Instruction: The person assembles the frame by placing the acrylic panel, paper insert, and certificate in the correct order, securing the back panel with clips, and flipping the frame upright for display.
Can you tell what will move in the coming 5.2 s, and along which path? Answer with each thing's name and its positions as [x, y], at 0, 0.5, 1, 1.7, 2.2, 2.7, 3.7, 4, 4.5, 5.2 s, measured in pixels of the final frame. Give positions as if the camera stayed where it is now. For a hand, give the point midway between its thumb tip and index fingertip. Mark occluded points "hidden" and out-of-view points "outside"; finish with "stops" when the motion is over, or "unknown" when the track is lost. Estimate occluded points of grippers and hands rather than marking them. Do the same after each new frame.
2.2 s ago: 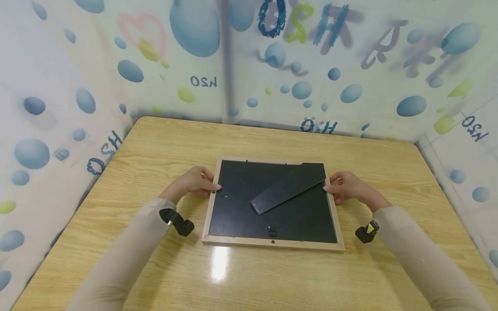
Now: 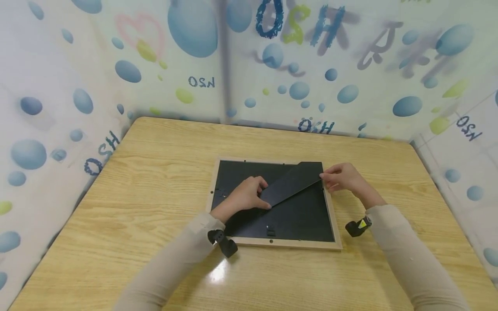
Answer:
left hand: [265, 197] [264, 197] [262, 196] [258, 197] [258, 196] [256, 197] [227, 204] [213, 212] [194, 230] [200, 240]
right hand: [318, 176] [321, 167] [319, 160] [309, 159] [314, 159] [317, 163] [333, 187] [334, 203] [338, 224] [333, 244]

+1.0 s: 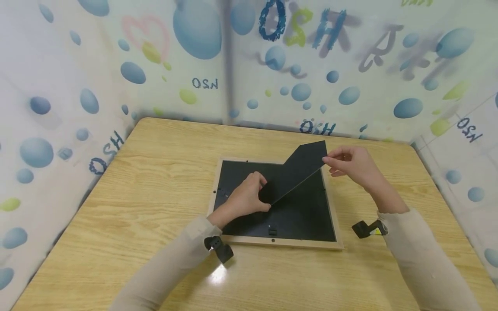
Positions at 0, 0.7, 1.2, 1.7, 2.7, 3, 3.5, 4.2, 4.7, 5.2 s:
left hand: [264, 196] [260, 196] [261, 196] [258, 196] [230, 203] [216, 211] [197, 228] [203, 238] stops
right hand: [321, 160] [311, 158] [316, 159] [319, 163] [334, 187] [336, 203] [340, 223] [335, 243] [333, 244] [337, 241]

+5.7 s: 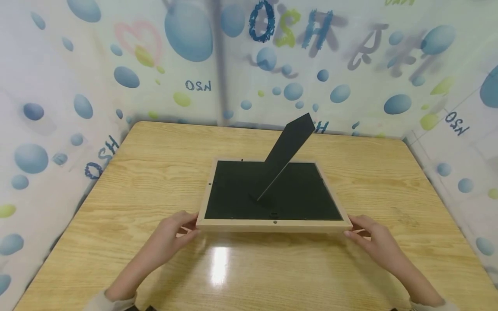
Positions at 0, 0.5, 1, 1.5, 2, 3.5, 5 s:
wooden picture frame with black back and stand: [272, 193] [274, 185] [274, 182] [274, 177] [276, 172] [273, 170] hidden
left hand: [197, 224] [195, 207] [192, 196] [190, 185] [191, 177] [186, 160] unknown
right hand: [341, 225] [351, 214] [359, 203] [357, 192] [356, 180] [359, 166] unknown

